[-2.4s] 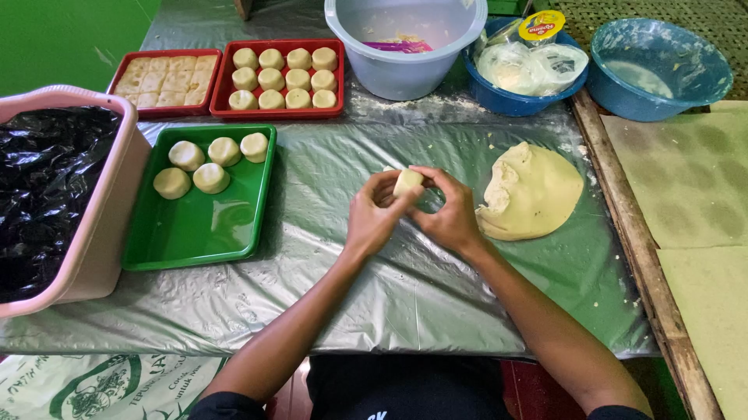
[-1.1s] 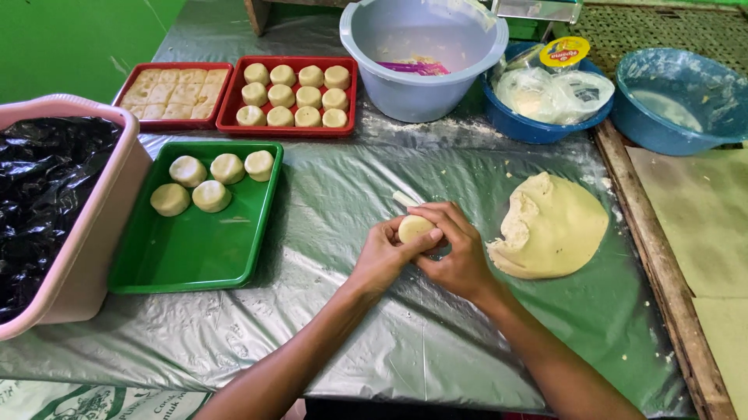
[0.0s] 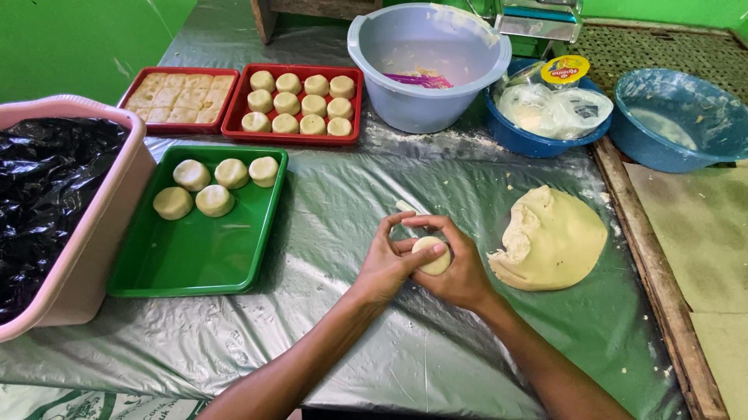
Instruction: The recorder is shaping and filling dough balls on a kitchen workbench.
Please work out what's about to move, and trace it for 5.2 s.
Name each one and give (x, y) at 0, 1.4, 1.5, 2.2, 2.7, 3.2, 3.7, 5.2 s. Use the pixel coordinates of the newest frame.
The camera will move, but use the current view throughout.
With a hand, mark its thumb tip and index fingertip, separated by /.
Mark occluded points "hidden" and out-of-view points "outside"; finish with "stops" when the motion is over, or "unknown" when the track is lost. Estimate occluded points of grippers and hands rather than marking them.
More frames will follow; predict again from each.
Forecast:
round shaped dough ball: (431, 254) (391, 183) (325, 185) (255, 194) (249, 201) (248, 192) stops
left hand: (440, 250)/(409, 213) (407, 297)/(401, 273) (408, 313)/(409, 290) (400, 327)/(401, 324) (402, 333)/(404, 329) (403, 335)/(408, 330) (428, 303)/(433, 300) (639, 163)/(622, 157)
right hand: (404, 265)/(408, 228) (358, 228)/(340, 173) (283, 225)/(265, 177) (230, 211)/(214, 186) (222, 212)/(221, 197) (244, 224)/(240, 207) (483, 178)/(481, 162) (639, 154)/(622, 190)

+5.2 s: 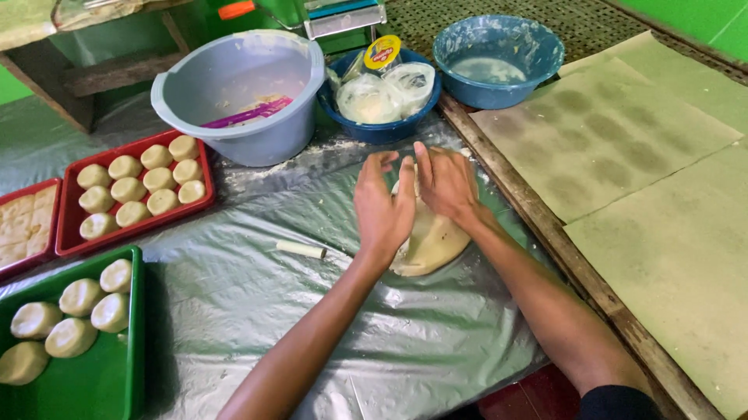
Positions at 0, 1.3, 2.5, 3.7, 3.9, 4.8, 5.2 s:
hand-sized piece of dough: hidden (462, 154) (414, 169) (371, 197) (348, 216) (323, 225) (329, 234)
left hand: (408, 163)/(398, 159) (421, 193)/(408, 200) (403, 205)/(409, 202) (328, 175)/(361, 200) (323, 172)/(377, 207) (332, 190)/(341, 211) (328, 191)/(346, 218)
right hand: (418, 145)/(429, 176) (469, 116)/(464, 152) (423, 159)/(413, 149) (385, 187)/(369, 177) (355, 216)/(337, 200) (399, 214)/(409, 201) (385, 236)/(408, 213)

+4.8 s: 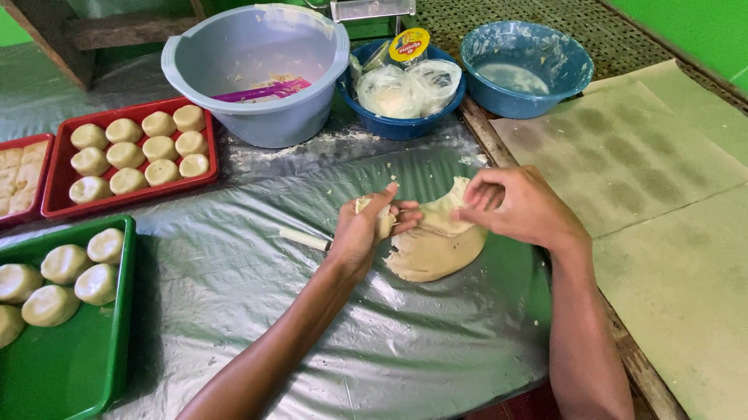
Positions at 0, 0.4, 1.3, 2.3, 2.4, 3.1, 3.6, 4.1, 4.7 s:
hand-sized piece of dough: (378, 217) (381, 227) (377, 234) (356, 224) (362, 224) (412, 226) (429, 235) (378, 230) (374, 231)
left hand: (392, 183)/(397, 206) (387, 184)/(399, 214) (382, 209)/(405, 195) (392, 195)/(376, 247) (406, 208)/(386, 245) (355, 185)/(412, 190) (368, 189)/(403, 197) (393, 205)/(398, 188) (403, 208)/(391, 247)
right hand: (459, 216)/(468, 205) (439, 237)/(462, 216) (469, 221)/(460, 214) (401, 226)/(399, 212) (404, 223)/(398, 212) (389, 218)/(390, 197) (399, 212)/(420, 248) (373, 254)/(372, 193) (400, 225)/(394, 193)

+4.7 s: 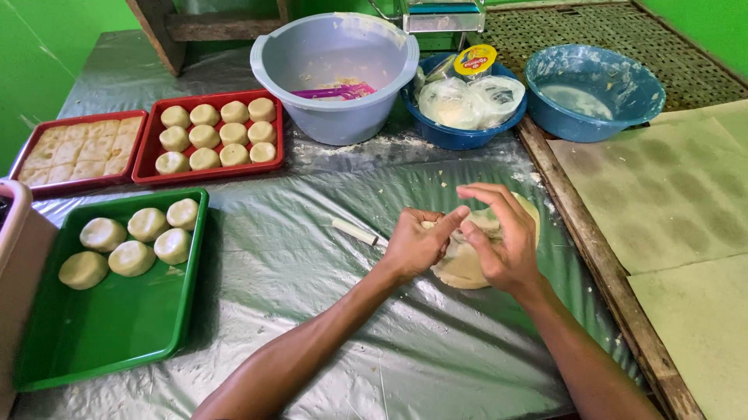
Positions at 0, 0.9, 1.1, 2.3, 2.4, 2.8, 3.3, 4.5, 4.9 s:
hand-sized piece of dough: (430, 228) (441, 237) (445, 236) (445, 231) (445, 231) (428, 213) (367, 233) hidden hidden
small white lighter: (354, 231) (354, 231) (354, 231) (354, 231) (354, 231) (354, 231) hidden (340, 219) hidden
left hand: (461, 210)/(445, 246) (451, 239)/(436, 234) (455, 242)/(439, 237) (442, 219)/(463, 215) (444, 219)/(464, 214) (460, 222)/(452, 201) (376, 204)/(393, 216) (338, 225)/(323, 223) (316, 225)/(300, 225)
right hand: (461, 223)/(458, 193) (440, 241)/(437, 233) (446, 238)/(440, 236) (497, 219)/(492, 210) (494, 223)/(489, 217) (483, 223)/(481, 211) (467, 222)/(461, 204) (346, 306)/(358, 249) (316, 335)/(312, 272)

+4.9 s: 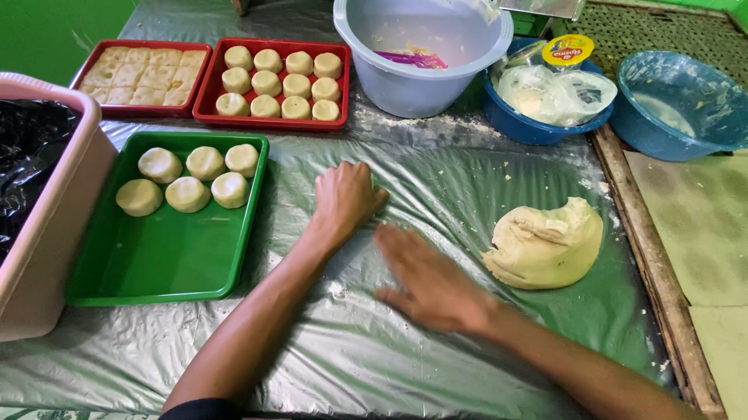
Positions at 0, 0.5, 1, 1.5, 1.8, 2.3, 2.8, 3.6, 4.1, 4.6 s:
hand-sized piece of dough: hidden hidden hidden (403, 182) (407, 181) (411, 197) (420, 203) (435, 213) (419, 207) (435, 215)
left hand: (375, 191)/(358, 188) (373, 192)/(355, 190) (408, 182)/(376, 186) (428, 193)/(411, 176) (436, 181)/(438, 178) (412, 154)/(422, 187) (436, 164)/(491, 203) (471, 196)/(472, 198) (457, 197)/(435, 224) (423, 179)/(470, 197)
right hand: (374, 295)/(375, 235) (370, 245)/(388, 195) (446, 206)/(421, 192) (459, 182)/(465, 185) (456, 178)/(454, 174) (442, 201)/(442, 197) (461, 194)/(452, 217) (451, 214)/(445, 164) (457, 209)/(440, 182) (426, 224)/(429, 197)

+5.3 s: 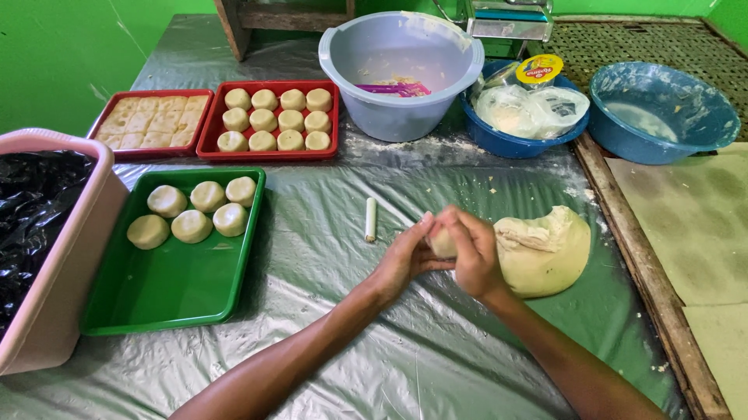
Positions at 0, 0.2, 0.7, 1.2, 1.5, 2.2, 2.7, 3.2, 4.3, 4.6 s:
hand-sized piece of dough: (442, 241) (425, 224) (424, 233) (424, 242) (425, 246) (425, 249) (435, 246) (436, 245) (410, 240) (406, 247)
left hand: (426, 213)/(451, 225) (427, 212)/(440, 227) (450, 243)/(433, 244) (454, 253)/(439, 252) (436, 219)/(436, 231) (454, 257)/(429, 211) (444, 242)/(424, 212) (441, 242)/(415, 206) (413, 201)/(430, 222) (427, 221)/(421, 247)
right hand: (449, 211)/(432, 231) (424, 240)/(420, 193) (419, 245)/(417, 202) (413, 252)/(402, 213) (407, 252)/(404, 212) (406, 253)/(417, 236) (410, 242)/(424, 237) (423, 243)/(420, 236) (399, 256)/(411, 202) (396, 260)/(418, 194)

